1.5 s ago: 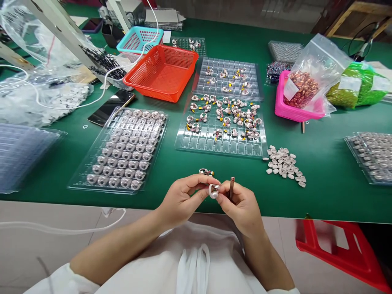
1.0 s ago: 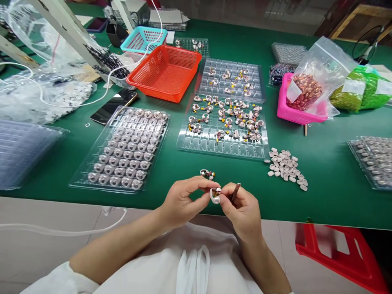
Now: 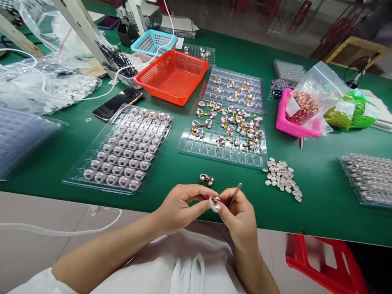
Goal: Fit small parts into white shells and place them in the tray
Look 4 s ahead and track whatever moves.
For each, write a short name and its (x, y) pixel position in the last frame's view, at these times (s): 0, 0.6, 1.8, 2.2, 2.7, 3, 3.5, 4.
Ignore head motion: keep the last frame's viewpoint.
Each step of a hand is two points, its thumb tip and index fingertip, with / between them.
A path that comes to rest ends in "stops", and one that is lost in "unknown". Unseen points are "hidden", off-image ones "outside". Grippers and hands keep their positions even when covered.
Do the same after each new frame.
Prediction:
white clip earbud shell with wiring: (215, 203) (216, 203) (210, 195) (210, 194) (210, 196) (212, 199) (220, 198) (232, 198)
metal tweezers: (234, 196) (233, 199) (248, 212) (247, 211) (248, 211) (253, 219) (232, 213) hidden
left hand: (213, 202)/(219, 199) (213, 201)/(223, 195) (217, 196)/(214, 193) (217, 197)/(214, 192) (216, 195)/(215, 193) (216, 200)/(215, 198) (224, 198)/(222, 200) (232, 197)/(230, 203)
right hand: (216, 201)/(219, 202) (218, 200)/(216, 204) (250, 217)/(243, 206) (246, 213)/(240, 205) (247, 212)/(240, 206) (246, 221)/(238, 213) (240, 244)/(232, 232) (283, 182)/(275, 179)

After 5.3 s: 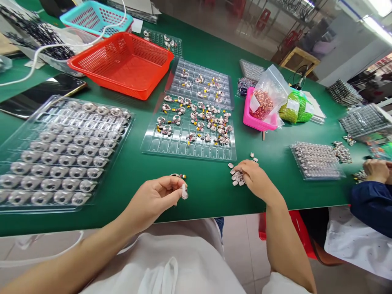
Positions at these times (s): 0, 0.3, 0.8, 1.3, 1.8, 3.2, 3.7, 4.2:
white clip earbud shell with wiring: (184, 191) (184, 189) (168, 175) (187, 197) (188, 206) (178, 198) (181, 200) (182, 201)
small white cap: hidden hidden hidden (196, 192) (195, 190) (182, 198) (184, 197) (184, 195)
left hand: (187, 190)/(187, 193) (187, 187)/(185, 191) (170, 174)/(170, 176) (187, 192)/(189, 191) (182, 204)/(189, 200) (185, 192)/(184, 194) (180, 196)/(184, 193) (179, 198)/(188, 192)
right hand: (246, 173)/(234, 172) (247, 173)/(236, 171) (228, 171)/(225, 174) (197, 195)/(197, 189) (196, 193)/(196, 190) (187, 200)/(185, 195) (186, 200)/(186, 195) (186, 197)/(184, 190)

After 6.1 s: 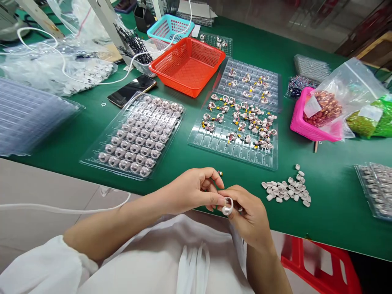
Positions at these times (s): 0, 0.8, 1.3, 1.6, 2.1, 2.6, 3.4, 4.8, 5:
white clip earbud shell with wiring: (227, 207) (240, 207) (235, 199) (221, 184) (145, 91) (147, 97) hidden hidden hidden
metal tweezers: hidden (252, 207) (245, 203) (241, 200) (235, 197) (238, 203) (225, 182) (241, 202) (242, 205)
white clip earbud shell with wiring: (220, 173) (220, 173) (220, 173) (220, 173) (220, 173) (220, 173) (216, 176) (226, 188) (225, 192)
left hand: (229, 202)/(221, 190) (241, 220)/(248, 189) (240, 224)/(243, 189) (217, 194)/(218, 191) (140, 93)/(145, 95) (144, 100)/(149, 103) (211, 178)/(214, 176) (227, 204)/(227, 186) (224, 194)/(225, 193)
right hand: (222, 205)/(216, 198) (237, 210)/(229, 210) (227, 198)/(223, 193) (218, 190)/(215, 179) (226, 192)/(224, 181) (226, 198)/(223, 189) (220, 179)/(218, 167) (231, 195)/(229, 195) (232, 197)/(229, 200)

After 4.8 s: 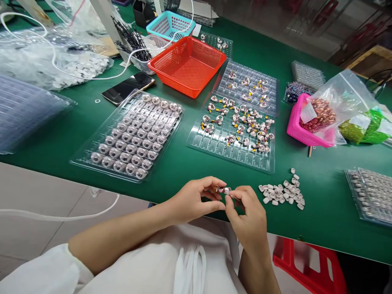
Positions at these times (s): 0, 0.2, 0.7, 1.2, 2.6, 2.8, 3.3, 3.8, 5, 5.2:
metal tweezers: (239, 206) (240, 209) (242, 214) (243, 216) (232, 234) (231, 233) hidden hidden (230, 222) (233, 224)
white clip earbud shell with wiring: (225, 191) (223, 195) (222, 204) (221, 205) (216, 217) (216, 215) (219, 209) (221, 211) (212, 211) (213, 211)
left hand: (225, 208)/(226, 189) (222, 198)/(224, 197) (221, 202)/(219, 204) (220, 202)/(219, 201) (224, 212)/(222, 212) (222, 211)/(220, 207) (219, 210)/(228, 206) (219, 212)/(232, 206) (225, 201)/(223, 204) (224, 201)/(223, 208)
right hand: (229, 199)/(228, 198) (230, 201)/(228, 204) (231, 207)/(227, 210) (232, 207)/(228, 209) (232, 215)/(224, 209) (232, 216)/(222, 210) (221, 210)/(220, 211) (226, 209)/(221, 213) (229, 215)/(218, 204) (227, 213)/(219, 204)

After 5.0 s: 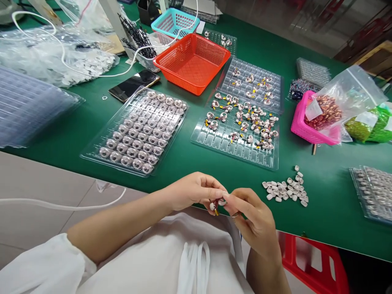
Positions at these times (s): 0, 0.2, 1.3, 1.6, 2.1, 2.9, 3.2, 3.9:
white clip earbud shell with wiring: (217, 204) (218, 205) (224, 195) (226, 194) (227, 195) (225, 192) stops
left hand: (230, 195)/(227, 199) (230, 195)/(228, 203) (221, 196)/(225, 192) (222, 192)/(229, 187) (224, 193)/(224, 189) (221, 189)/(230, 186) (224, 190)/(229, 187) (226, 192)/(227, 188)
right hand: (233, 209)/(224, 198) (231, 207)/(224, 198) (231, 196)/(227, 194) (232, 195)/(228, 189) (233, 195)/(228, 195) (230, 197)/(227, 190) (230, 196)/(226, 191) (230, 200)/(226, 192)

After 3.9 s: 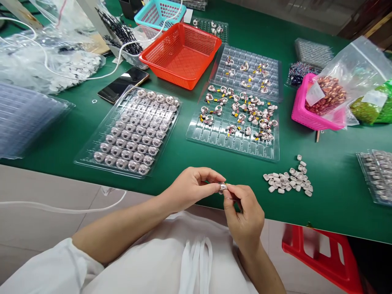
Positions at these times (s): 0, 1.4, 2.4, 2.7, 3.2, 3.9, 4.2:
white clip earbud shell with wiring: (222, 188) (229, 188) (229, 191) (228, 191) (228, 190) (222, 200) (221, 202)
left hand: (224, 187)/(226, 183) (228, 187)/(228, 184) (227, 195)/(234, 191) (227, 194)/(229, 189) (226, 194)/(233, 191) (224, 204)/(221, 195) (225, 208)/(220, 200)
right hand: (229, 195)/(224, 188) (229, 194)/(228, 193) (230, 198)/(227, 191) (231, 196)/(229, 192) (230, 196)/(227, 189) (227, 202)/(222, 199) (225, 203)/(220, 205)

